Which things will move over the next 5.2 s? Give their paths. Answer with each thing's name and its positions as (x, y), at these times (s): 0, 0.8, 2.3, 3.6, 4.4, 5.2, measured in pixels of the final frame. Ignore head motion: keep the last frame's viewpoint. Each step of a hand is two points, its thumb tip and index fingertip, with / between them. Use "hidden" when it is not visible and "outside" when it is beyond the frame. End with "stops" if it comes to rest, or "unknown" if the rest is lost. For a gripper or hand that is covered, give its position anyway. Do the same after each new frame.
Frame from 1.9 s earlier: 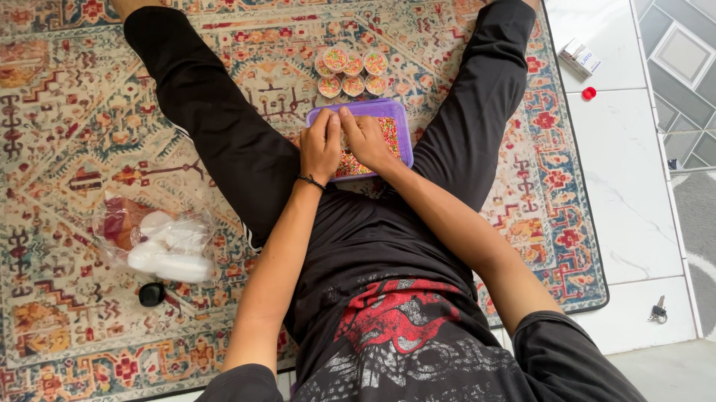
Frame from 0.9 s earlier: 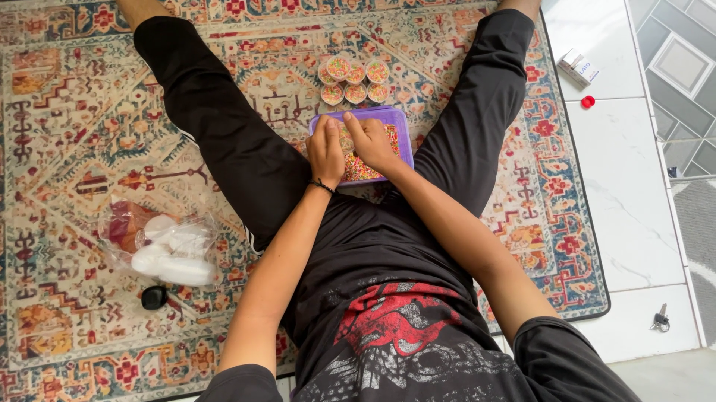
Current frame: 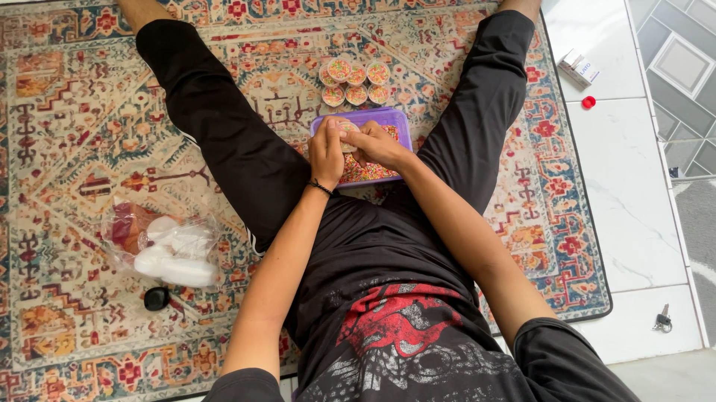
small lidded plastic cup full of colorful sprinkles: (347, 134) (345, 130) (335, 138) (325, 148) (330, 135) (334, 124)
left hand: (328, 119)/(347, 125) (332, 118)/(341, 123) (318, 127)/(333, 121) (301, 120)/(321, 144) (308, 117)/(314, 134) (302, 116)/(315, 128)
right hand: (340, 132)/(353, 158) (337, 140)/(349, 156) (334, 148)/(331, 131) (322, 156)/(332, 157) (332, 138)/(336, 141) (337, 127)/(339, 129)

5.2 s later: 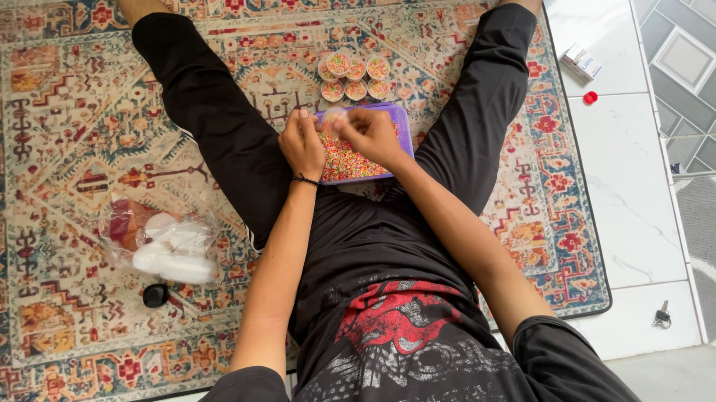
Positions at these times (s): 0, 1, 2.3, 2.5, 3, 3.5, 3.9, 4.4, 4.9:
small lidded plastic cup full of colorful sprinkles: (333, 119) (362, 99) (336, 120) (343, 120) (344, 121) (366, 61) (365, 62) (361, 60) (340, 39)
left hand: (301, 112)/(314, 124) (316, 114)/(323, 124) (336, 116)/(339, 117) (343, 121)/(341, 111) (328, 119)/(344, 107) (328, 118)/(343, 117) (335, 119)/(347, 118) (337, 119)/(349, 119) (324, 107)/(338, 106)
right hand: (336, 122)/(338, 124) (363, 93)/(358, 102) (347, 133)/(346, 113) (350, 138)/(350, 113) (343, 135)/(347, 117) (376, 70)/(380, 61) (373, 70)/(378, 65) (372, 70)/(373, 62) (399, 68)/(406, 67)

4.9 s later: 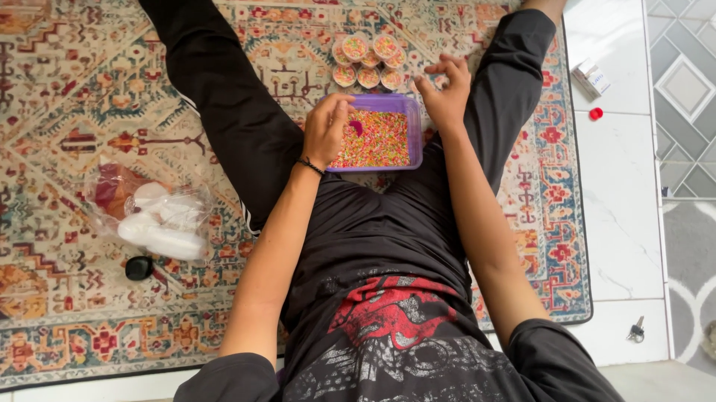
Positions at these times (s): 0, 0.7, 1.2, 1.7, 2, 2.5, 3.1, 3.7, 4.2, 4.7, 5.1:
small clear plastic cup with hinged lid: hidden hidden hidden hidden (321, 89) (295, 92) hidden hidden (308, 101) (318, 104) (323, 103)
small magenta plastic spoon: (356, 127) (356, 127) (356, 127) (356, 127) (356, 127) (356, 127) (347, 114) (349, 115) (348, 111) (351, 103) (341, 97)
left hand: (344, 102)/(356, 103) (230, 145)/(214, 123) (201, 139)/(206, 129) (316, 93)/(321, 73) (330, 105)/(321, 74) (304, 90)/(300, 80) (298, 124)/(297, 125) (290, 105)/(283, 103) (306, 91)/(310, 77) (332, 117)/(327, 83) (338, 123)/(333, 91)
right hand: (419, 74)/(426, 74) (390, 58)/(397, 62) (394, 44)/(398, 50) (315, 82)/(306, 84) (331, 91)/(332, 72) (363, 74)/(364, 75) (343, 123)/(345, 116) (349, 110)/(350, 110) (351, 105)/(352, 104) (353, 96)/(356, 95) (349, 90)/(350, 89)

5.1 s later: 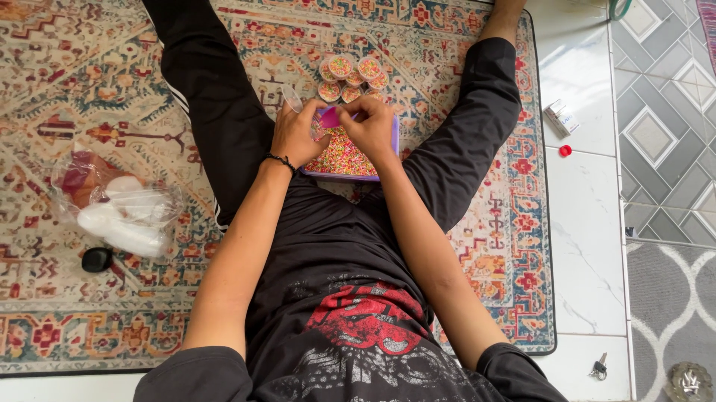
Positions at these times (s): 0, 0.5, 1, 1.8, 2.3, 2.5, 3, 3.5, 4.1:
small magenta plastic spoon: (330, 117) (340, 108) (336, 126) (343, 111) (329, 108) (339, 107) (334, 134) (339, 110) (324, 112)
left hand: (327, 141)/(324, 110) (330, 133)/(326, 106) (328, 123)/(312, 97) (323, 131)/(319, 108) stops
right hand: (340, 110)/(341, 109) (352, 100)/(353, 99) (340, 120)/(340, 118) (351, 105)/(354, 104) (337, 103)/(341, 102) (348, 103)/(352, 101) (332, 130)/(335, 128) (346, 106)/(349, 106) (332, 108)/(337, 106)

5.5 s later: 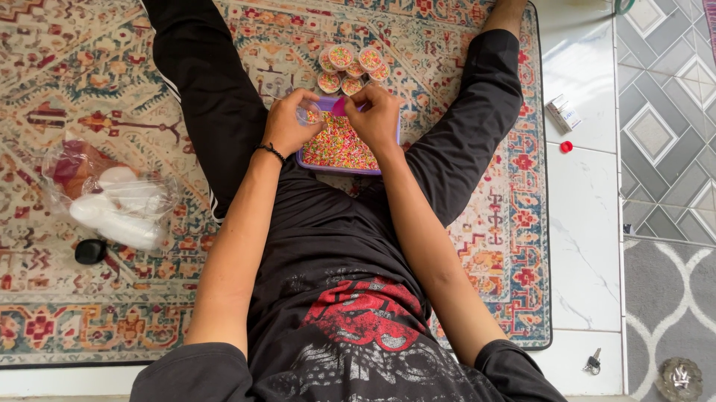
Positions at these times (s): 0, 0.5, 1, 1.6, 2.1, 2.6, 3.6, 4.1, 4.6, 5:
small magenta plastic spoon: (339, 107) (335, 121) (341, 109) (344, 107) (348, 103) (324, 103) (334, 124) (340, 109) (341, 108) (335, 121)
right hand: (345, 100)/(351, 100) (338, 115)/(341, 114) (347, 103)/(350, 103) (352, 101)/(354, 101) (357, 95)/(360, 97) (336, 97)/(339, 99) (337, 117)/(340, 118) (349, 102)/(351, 101) (349, 100)/(352, 102) (343, 113)/(345, 113)

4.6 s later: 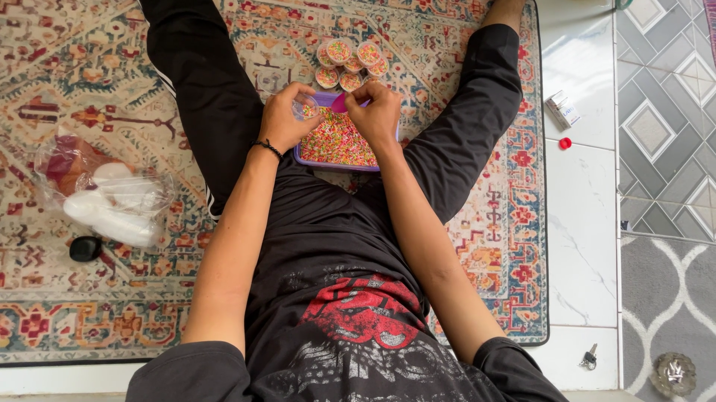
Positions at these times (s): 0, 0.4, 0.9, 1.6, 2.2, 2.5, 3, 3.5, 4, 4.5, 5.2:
small magenta plastic spoon: (339, 104) (334, 117) (332, 125) (333, 123) (331, 128) (333, 122) (335, 101) (330, 100) (329, 114) (318, 121) (338, 96)
right hand: (348, 96)/(351, 97) (341, 109)/(343, 108) (336, 114)/(340, 115) (337, 114)/(340, 114) (335, 118)/(337, 119) (337, 113)/(341, 113) (344, 95)/(347, 96) (341, 92)/(344, 94) (335, 108)/(339, 108) (324, 110)/(327, 116) (352, 88)/(351, 96)

